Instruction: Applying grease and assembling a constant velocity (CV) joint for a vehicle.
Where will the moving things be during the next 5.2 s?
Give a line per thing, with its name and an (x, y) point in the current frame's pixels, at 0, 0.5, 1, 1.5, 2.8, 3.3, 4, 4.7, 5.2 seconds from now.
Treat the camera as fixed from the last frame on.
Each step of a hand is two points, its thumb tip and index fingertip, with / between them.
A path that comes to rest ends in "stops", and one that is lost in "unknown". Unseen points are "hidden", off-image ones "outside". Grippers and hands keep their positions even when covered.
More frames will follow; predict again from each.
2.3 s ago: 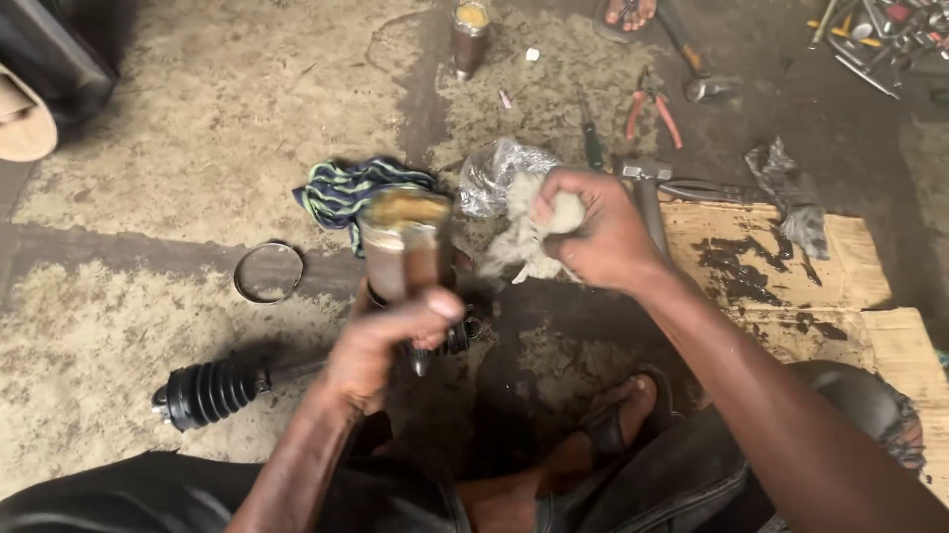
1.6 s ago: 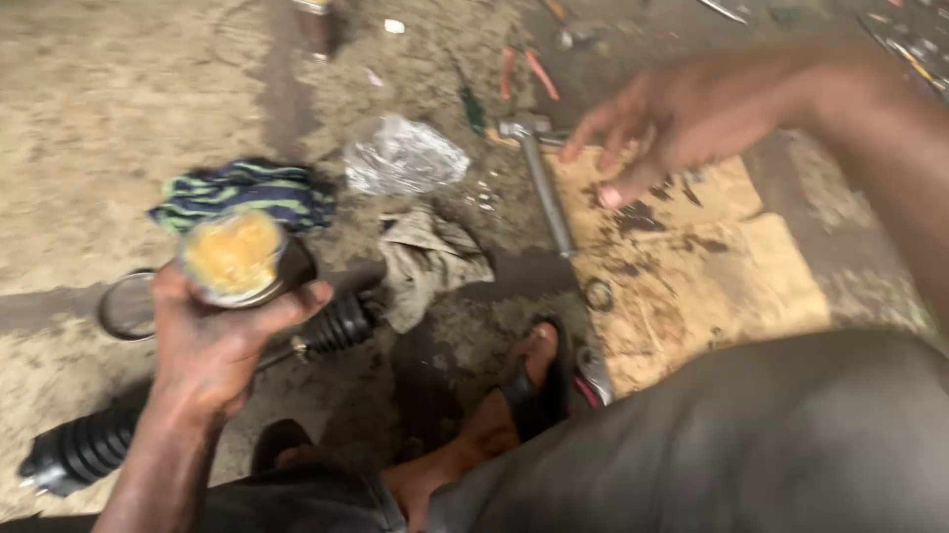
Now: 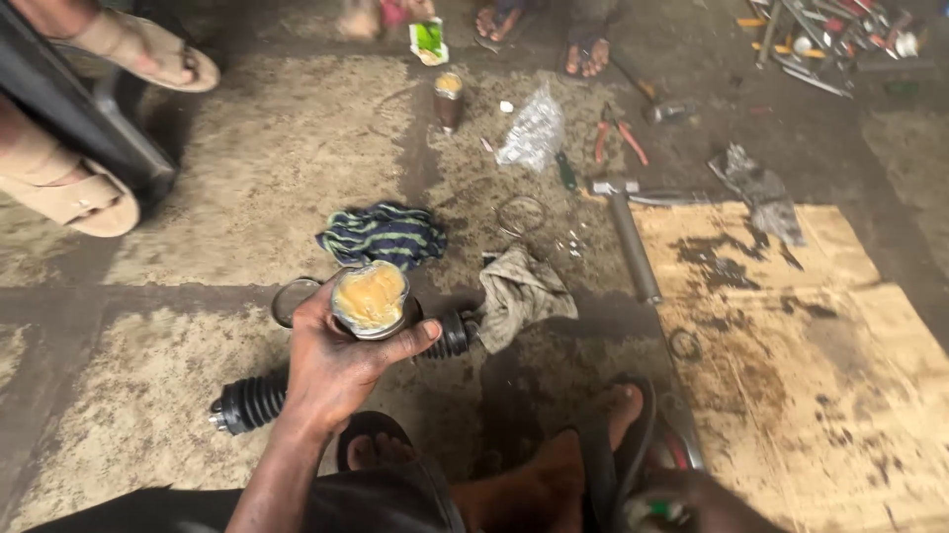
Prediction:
grease-filled metal CV joint housing with splined shaft: (375, 303) (233, 253) (334, 281) (343, 284) (341, 274) (296, 278) (362, 285) (540, 244) (551, 264)
axle shaft with black rubber boots: (348, 373) (348, 373) (348, 373) (348, 373) (348, 373) (348, 373) (348, 373) (348, 373) (373, 354)
off-white rag: (522, 296) (522, 296) (563, 252) (601, 334) stops
navy and green striped cloth: (381, 234) (381, 234) (381, 234) (381, 234) (604, 171) (641, 248) (618, 276) stops
left hand: (432, 328)/(402, 293) (296, 241)/(251, 225) (385, 286)/(360, 272) (388, 290)/(366, 268) (381, 273)/(358, 257) (338, 266)/(311, 256) (410, 292)/(385, 274) (506, 342)/(454, 239) (439, 361)/(421, 318)
right hand: outside/(640, 513) (725, 223)/(690, 181) (576, 230)/(564, 228) (517, 283)/(509, 254) (660, 157)/(661, 120) (628, 222)/(619, 197) (541, 252)/(526, 251) (537, 214)/(500, 238) (569, 236)/(533, 250)

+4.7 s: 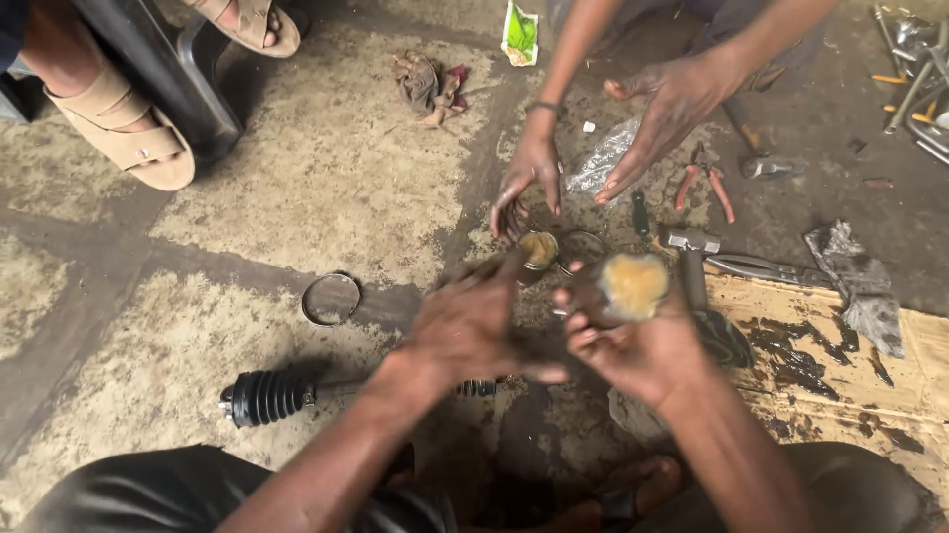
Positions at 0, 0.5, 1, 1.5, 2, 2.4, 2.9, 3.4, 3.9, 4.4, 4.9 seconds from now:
grease-filled metal CV joint housing with splined shaft: (623, 290) (618, 306) (654, 286) (680, 236) (668, 184) (651, 192) (644, 303) (518, 399) (504, 382) (519, 390) (544, 394)
axle shaft with black rubber boots: (344, 391) (413, 361) (507, 324) (544, 329) (497, 339) (455, 330) (457, 340) (426, 332) (433, 293) (433, 304) (428, 330)
left hand: (561, 388)/(524, 256) (474, 377)/(463, 326) (547, 304)/(533, 282) (597, 336)/(577, 240) (573, 348)/(566, 261) (563, 338)/(556, 250) (526, 351)/(545, 244) (501, 347)/(525, 239) (547, 285)/(468, 194) (553, 302)/(509, 214) (552, 334)/(530, 234)
right hand: (628, 256)/(579, 272) (645, 281)/(602, 285) (680, 255)/(643, 258) (723, 168)/(680, 195) (713, 75)/(661, 123) (683, 88)/(641, 127) (627, 230)/(599, 227) (496, 340)/(483, 368) (495, 326)/(475, 345) (501, 332)/(484, 352) (514, 340)/(497, 344)

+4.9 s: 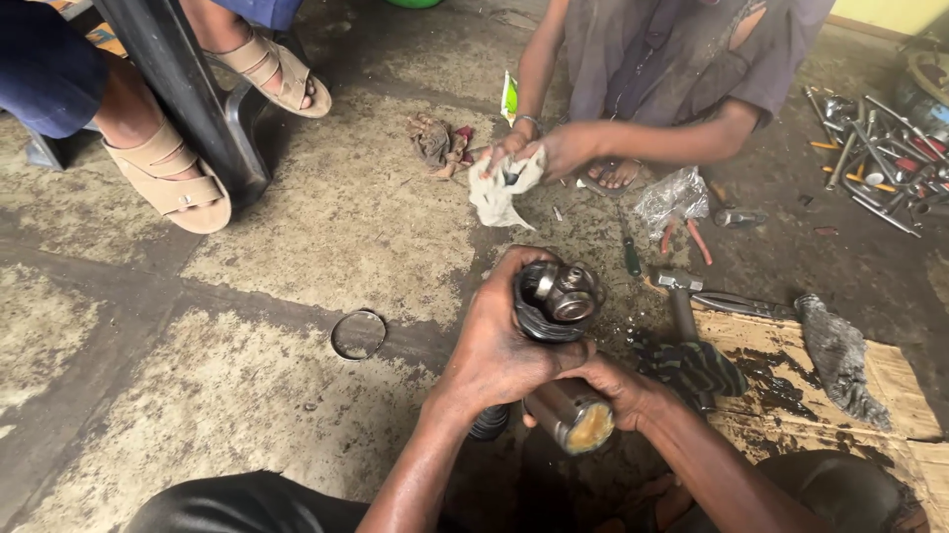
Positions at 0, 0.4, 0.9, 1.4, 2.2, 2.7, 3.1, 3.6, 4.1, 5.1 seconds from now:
grease-filled metal CV joint housing with splined shaft: (571, 415) (576, 413) (664, 327) (676, 275) (658, 202) (640, 198) (640, 213) (639, 231) (656, 248) (630, 255)
axle shaft with black rubber boots: (537, 333) (540, 328) (538, 325) (543, 322) (568, 311) (573, 308) (581, 314) (586, 316) (597, 329) (585, 311)
left hand: (587, 351)/(561, 273) (583, 347)/(560, 266) (588, 337)/(555, 263) (588, 336)/(556, 267) (598, 339)/(570, 272) (599, 340)/(570, 269) (620, 330)/(572, 259) (623, 334)/(578, 245) (640, 344)/(597, 233) (648, 348)/(614, 276)
right hand: (542, 367)/(523, 374) (552, 362)/(532, 378) (665, 273)/(639, 289) (686, 218)/(651, 234) (636, 184)/(632, 159) (598, 214)/(618, 166) (592, 214)/(621, 172) (611, 275)/(640, 195) (617, 293)/(638, 200) (655, 320)/(641, 282)

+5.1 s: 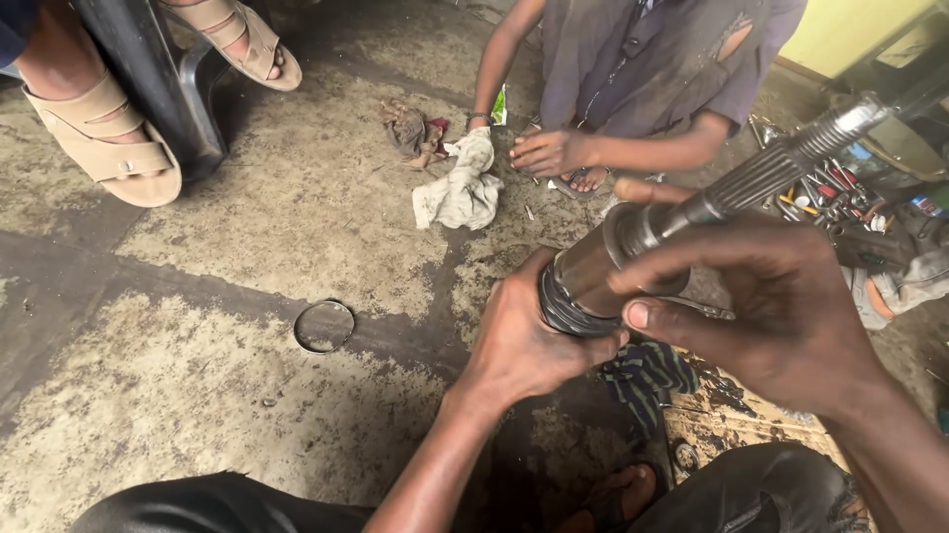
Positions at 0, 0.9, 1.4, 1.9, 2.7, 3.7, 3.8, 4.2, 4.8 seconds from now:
grease-filled metal CV joint housing with splined shaft: (623, 259) (646, 303) (657, 299) (672, 321) (633, 306) (627, 298) (625, 285) (599, 301) (545, 251)
axle shaft with black rubber boots: (564, 314) (592, 346) (501, 396) (511, 397) (580, 348) (575, 342) (570, 340) (541, 350) (487, 363)
left hand: (624, 353)/(593, 281) (624, 371)/(597, 280) (637, 364)/(605, 291) (653, 360)/(603, 265) (632, 374)/(601, 287) (630, 349)/(589, 281) (619, 348)/(577, 274) (592, 390)/(590, 337) (556, 333)/(543, 270)
right hand: (641, 324)/(634, 285) (642, 263)/(674, 259) (620, 299)/(662, 307) (702, 359)/(746, 339) (644, 301)/(683, 289) (626, 305)/(669, 291) (614, 294)/(646, 279) (591, 314)/(623, 297) (674, 207)/(598, 194)

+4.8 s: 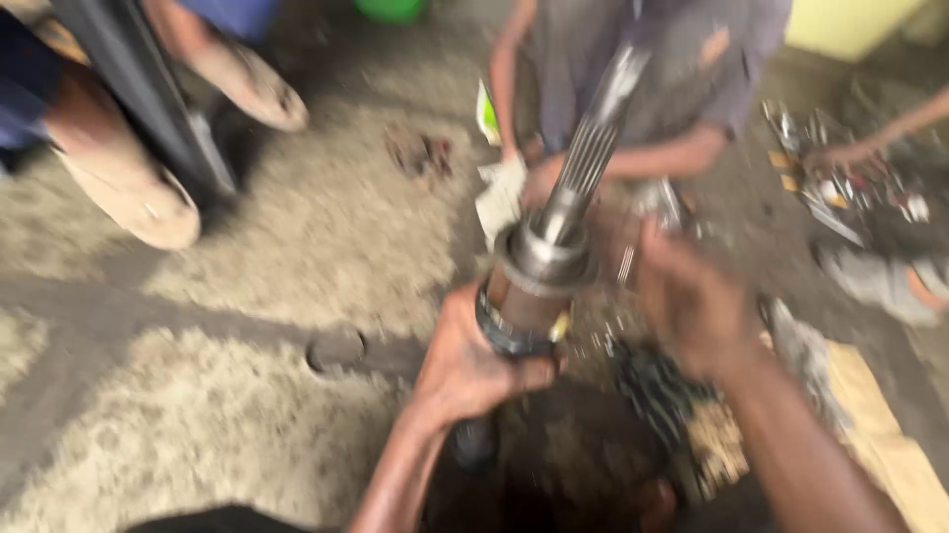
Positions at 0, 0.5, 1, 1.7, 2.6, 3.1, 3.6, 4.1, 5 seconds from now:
grease-filled metal CV joint housing with splined shaft: (537, 274) (489, 249) (528, 261) (551, 272) (573, 284) (575, 274) (480, 257) (471, 256) (459, 249)
axle shaft with black rubber boots: (486, 392) (478, 390) (496, 406) (509, 418) (542, 372) (552, 353) (515, 387) (515, 382) (505, 375)
left hand: (554, 357)/(537, 292) (517, 344)/(518, 312) (567, 335)/(544, 287) (588, 344)/(551, 295) (599, 363)/(536, 280) (588, 357)/(535, 277) (542, 345)/(515, 313) (539, 345)/(512, 317) (529, 328)/(494, 298)
right hand: (656, 225)/(588, 210) (594, 307)/(532, 254) (563, 351)/(575, 279) (579, 376)/(583, 317) (609, 404)/(616, 332) (681, 412)/(627, 361) (680, 377)/(661, 346) (591, 354)/(572, 296) (581, 354)/(555, 308)

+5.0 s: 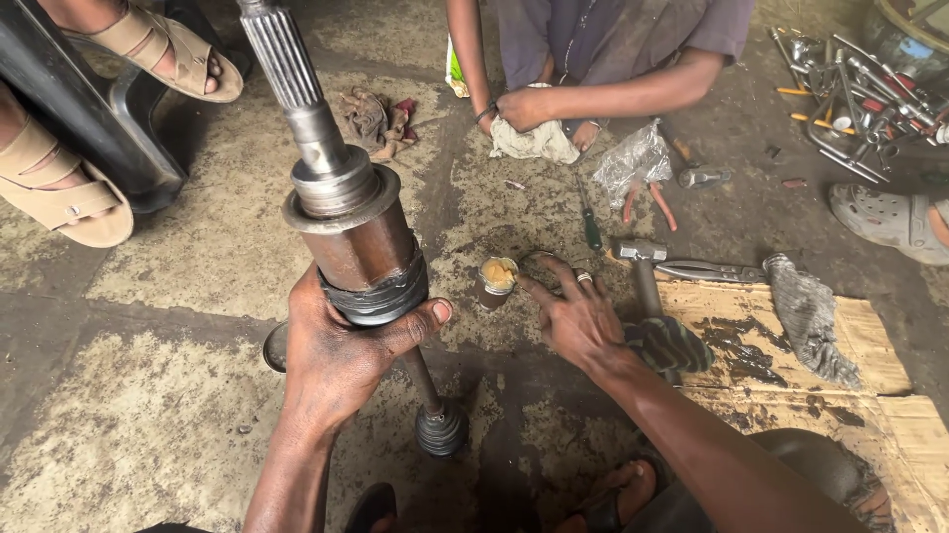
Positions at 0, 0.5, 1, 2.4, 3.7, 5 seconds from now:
grease-filled metal CV joint housing with splined shaft: (353, 227) (370, 230) (382, 229) (449, 254) (524, 297) (390, 212)
axle shaft with black rubber boots: (418, 370) (419, 376) (425, 388) (435, 419) (478, 371) (418, 386)
navy and green striped cloth: (670, 346) (670, 346) (638, 389) (605, 375) hidden hidden
left hand: (445, 314)/(405, 282) (459, 320)/(415, 282) (469, 327)/(424, 287) (515, 356)/(470, 278) (552, 378)/(493, 295) (433, 292)/(401, 250)
right hand: (552, 323)/(522, 277) (565, 341)/(507, 281) (617, 349)/(593, 318) (653, 301)/(630, 308) (570, 357)/(534, 279) (456, 244)/(453, 269)

